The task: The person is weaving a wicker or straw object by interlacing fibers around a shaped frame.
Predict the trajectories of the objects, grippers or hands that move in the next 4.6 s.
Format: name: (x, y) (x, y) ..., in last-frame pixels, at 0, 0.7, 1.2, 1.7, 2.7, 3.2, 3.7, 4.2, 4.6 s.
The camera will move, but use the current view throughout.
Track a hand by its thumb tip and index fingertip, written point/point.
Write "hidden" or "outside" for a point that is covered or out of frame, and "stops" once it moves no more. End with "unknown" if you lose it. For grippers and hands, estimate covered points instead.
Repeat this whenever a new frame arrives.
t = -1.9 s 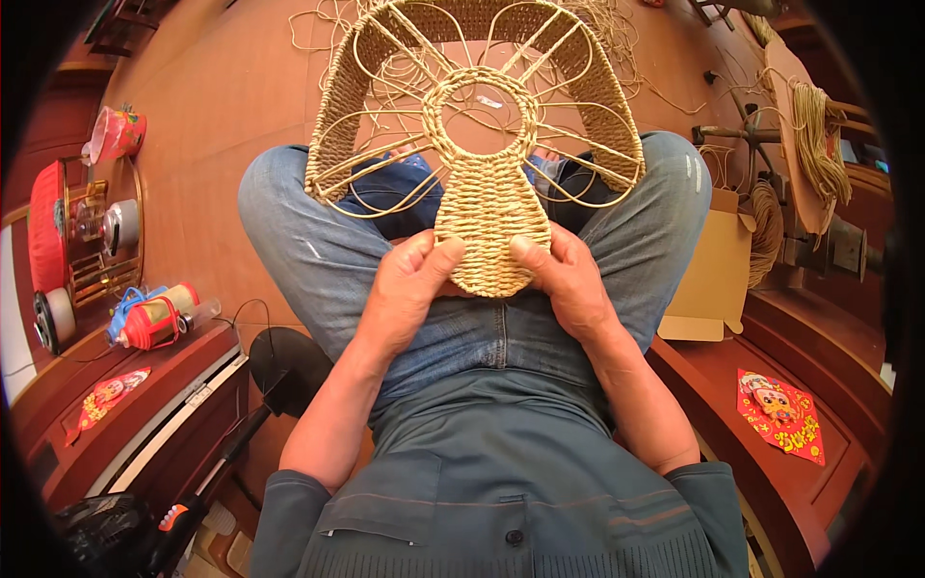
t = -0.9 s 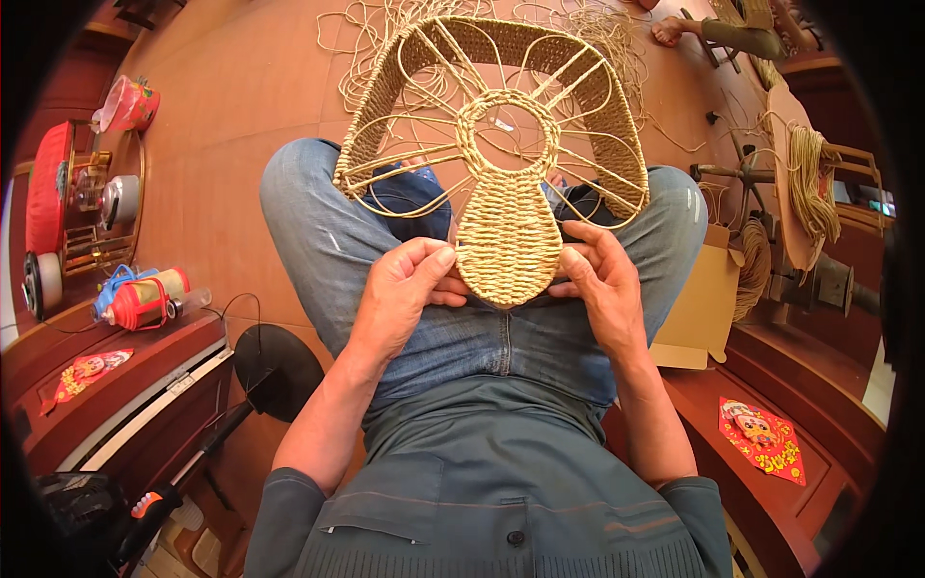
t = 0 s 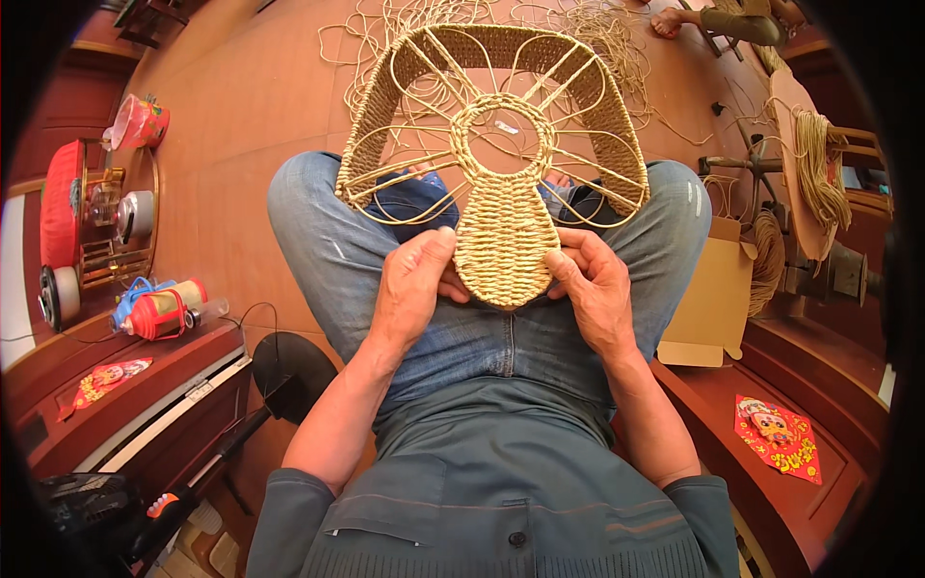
woven straw basket on a wire frame: (502, 140) (502, 141) (501, 140) (497, 138) (473, 73) (609, 78) (617, 83) (633, 84) (629, 69)
left hand: (450, 229)/(469, 253) (450, 207)/(466, 233) (451, 237)/(468, 260) (415, 243)/(447, 244) (357, 251)/(383, 247) (316, 277)/(333, 276) (407, 325)/(412, 328) (401, 178)/(393, 171) (417, 157)/(409, 154)

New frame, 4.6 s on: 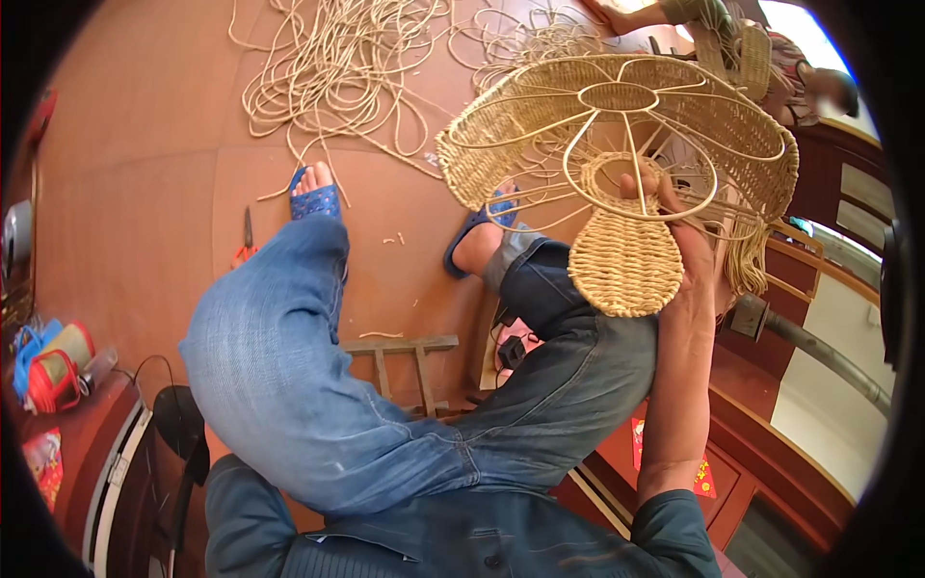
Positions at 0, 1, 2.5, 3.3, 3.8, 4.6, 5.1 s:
woven straw basket on a wire frame: (622, 166) (690, 144) (670, 157) (671, 151) (675, 151) (662, 149) (661, 149)
orange-handled scissors: (246, 247) (537, 248) (489, 243) (498, 235) (539, 298) (531, 299) (521, 287)
left hand: (321, 179)/(312, 175) (527, 307)/(529, 267) (542, 291)/(518, 282) (565, 281)/(539, 272) (536, 326)/(547, 288) (523, 330)/(524, 308) (535, 338)/(524, 310)
right hand: (666, 180)/(638, 165) (711, 194)/(702, 159) (710, 196)/(690, 159) (711, 185)/(693, 146) (703, 188)/(684, 154) (694, 181)/(672, 147) (691, 182)/(672, 151)

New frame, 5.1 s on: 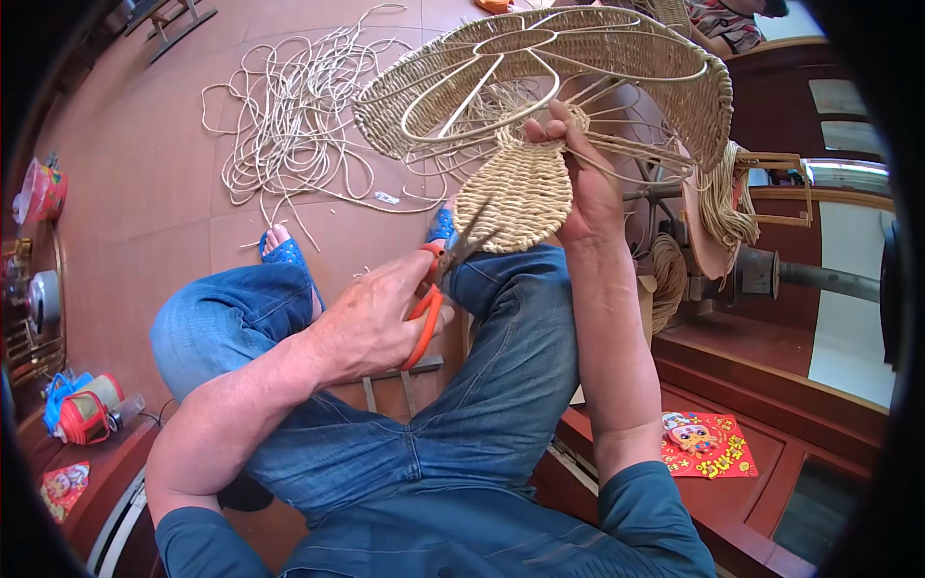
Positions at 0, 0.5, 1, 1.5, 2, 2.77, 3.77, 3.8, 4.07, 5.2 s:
woven straw basket on a wire frame: (543, 108) (547, 107) (593, 106) (601, 109) (595, 108) (575, 119) (450, 132) (443, 137) (419, 189) (368, 267)
orange-handled scissors: (439, 275) (397, 300) (448, 271) (449, 275) (452, 279) (376, 349) (317, 345) stops
left hand: (438, 308)/(430, 287) (394, 300)/(382, 293) (439, 298)/(432, 257) (435, 299)/(424, 275) (439, 304)/(426, 286) (362, 357)/(359, 352) (302, 139)/(299, 107) (314, 144)/(311, 112) (342, 174)/(355, 173) (279, 241)/(294, 240)
right hand: (578, 123)/(552, 105) (587, 120)/(561, 96) (621, 126)/(600, 98) (630, 128)/(604, 108) (631, 131)/(604, 103) (607, 132)/(585, 112) (493, 156)/(469, 181) (485, 164)/(466, 190) (451, 196)/(426, 195) (466, 296)/(469, 285)

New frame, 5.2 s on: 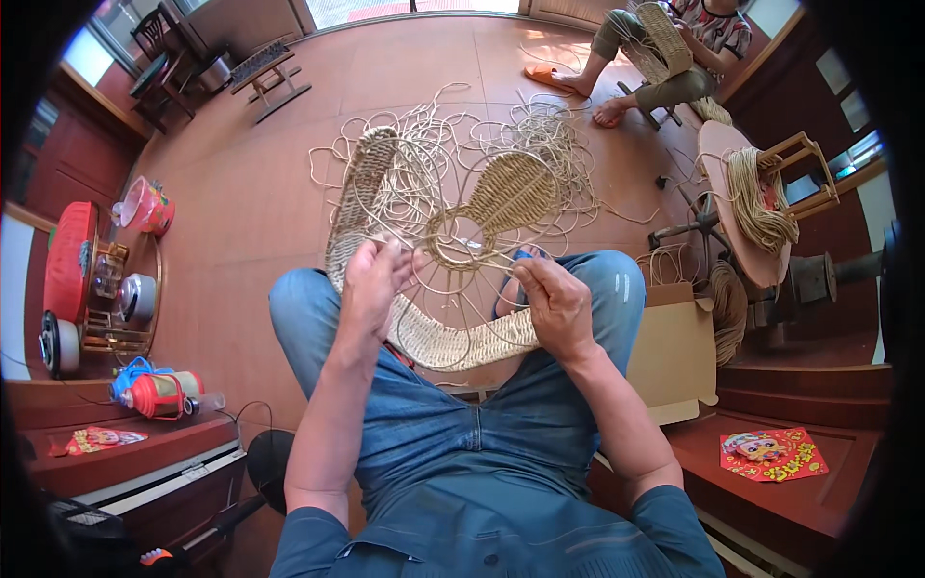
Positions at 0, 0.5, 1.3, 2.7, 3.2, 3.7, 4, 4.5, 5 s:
woven straw basket on a wire frame: (451, 253) (448, 260) (455, 296) (459, 278) (457, 272) (449, 276) (463, 280) (444, 281) (423, 265)
left hand: (390, 236)/(399, 239) (345, 225)/(334, 200) (359, 334)/(335, 296) (333, 320)/(333, 326) (327, 317)/(327, 320) (329, 320)/(330, 330) (334, 323)/(335, 331) (347, 371)/(349, 374) (377, 373)/(378, 377)
right hand: (519, 269)/(521, 264) (527, 277)/(529, 274) (522, 230)/(528, 223) (519, 242)/(527, 236) (530, 250)/(540, 247) (522, 262)/(524, 254) (390, 320)/(385, 298) (389, 317)/(397, 302) (419, 317)/(402, 297)

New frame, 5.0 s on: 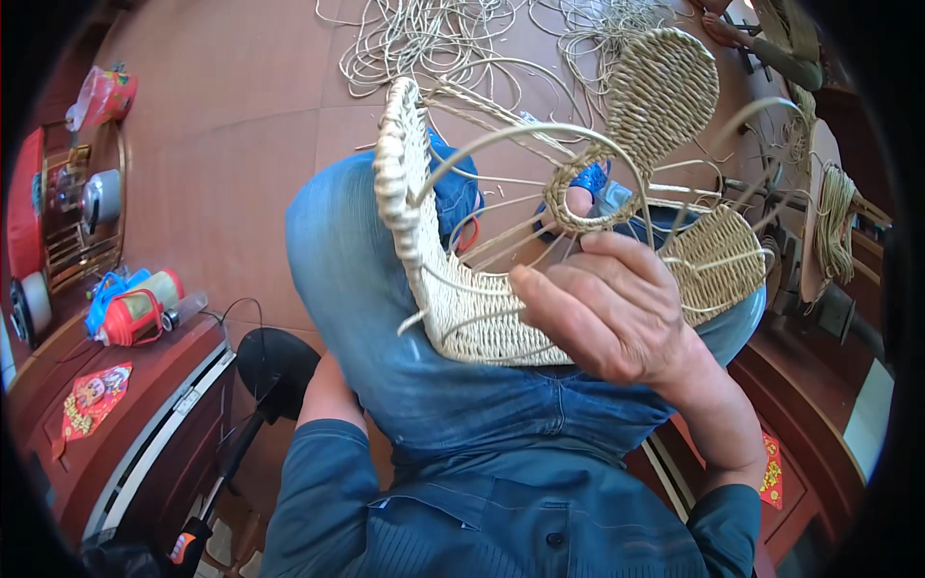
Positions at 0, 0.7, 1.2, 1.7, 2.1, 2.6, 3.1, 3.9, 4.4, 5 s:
woven straw basket on a wire frame: (571, 217) (556, 221) (585, 215) (606, 238) (597, 240) (604, 240) (602, 236) (602, 236) (610, 229) (592, 217)
orange-handled scissors: (465, 234) (357, 300) (291, 344) outside (344, 525) (380, 469) (390, 465) (404, 505) hidden hidden
left hand: (390, 257)/(390, 262) (363, 300)/(364, 304) (310, 292)/(315, 291) (298, 338)/(287, 338) (265, 316)/(252, 287) (281, 288)/(273, 276) (274, 292)/(265, 287) (256, 290)/(247, 299) (343, 313)/(341, 317) (359, 271)/(357, 276)
right hand: (545, 303)/(528, 272) (540, 315)/(516, 295) (523, 274)/(502, 263) (513, 253)/(507, 248) (505, 273)/(520, 251) (510, 254)/(507, 251) (518, 261)/(519, 258) (517, 262)/(515, 256) (520, 270)/(505, 243) (737, 218)/(730, 199)

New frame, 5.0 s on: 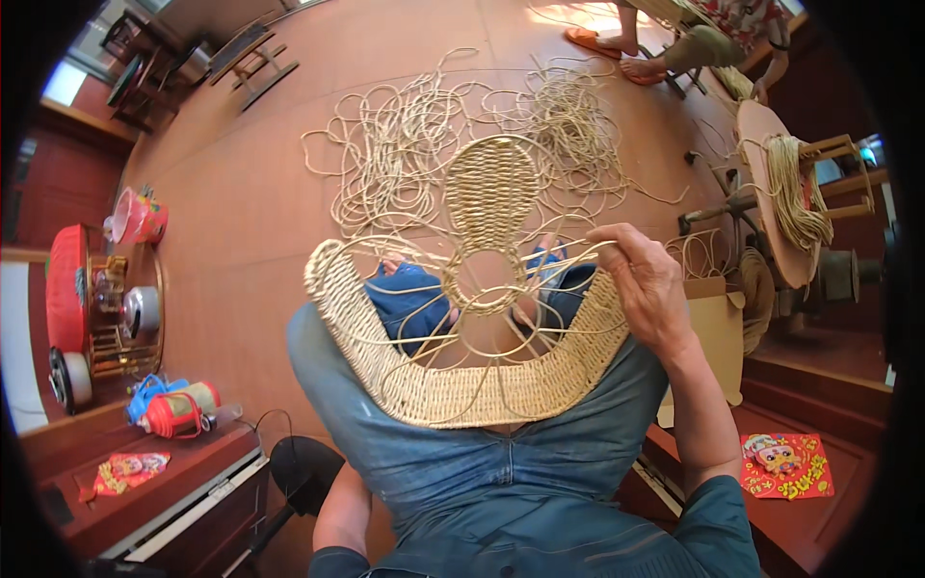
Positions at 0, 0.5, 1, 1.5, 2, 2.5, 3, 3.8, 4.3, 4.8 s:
woven straw basket on a wire frame: (480, 296) (475, 303) (469, 315) (476, 337) (478, 339) (477, 334) (482, 328) (489, 309) stops
long straw cord: (572, 127) (572, 127) (572, 127) (572, 127) (572, 127) (566, 137) (576, 174) (717, 174) (707, 56) (544, 81)
left hand: (371, 384)/(371, 389) (297, 265)/(330, 252) (320, 267)/(343, 280) (325, 270)/(340, 290) (333, 250)/(345, 280) (335, 249)/(346, 277) (333, 252)/(350, 274) (653, 223)/(661, 161) outside (38, 236)/(42, 232)
right hand: (607, 248)/(600, 235) (602, 278)/(602, 286) (605, 228)/(595, 241) (584, 161)/(593, 143) (567, 149)/(578, 141) (559, 143)/(570, 144) (581, 207)/(585, 204) (687, 193)/(687, 182) (765, 157)/(762, 155) (748, 165)/(744, 167)

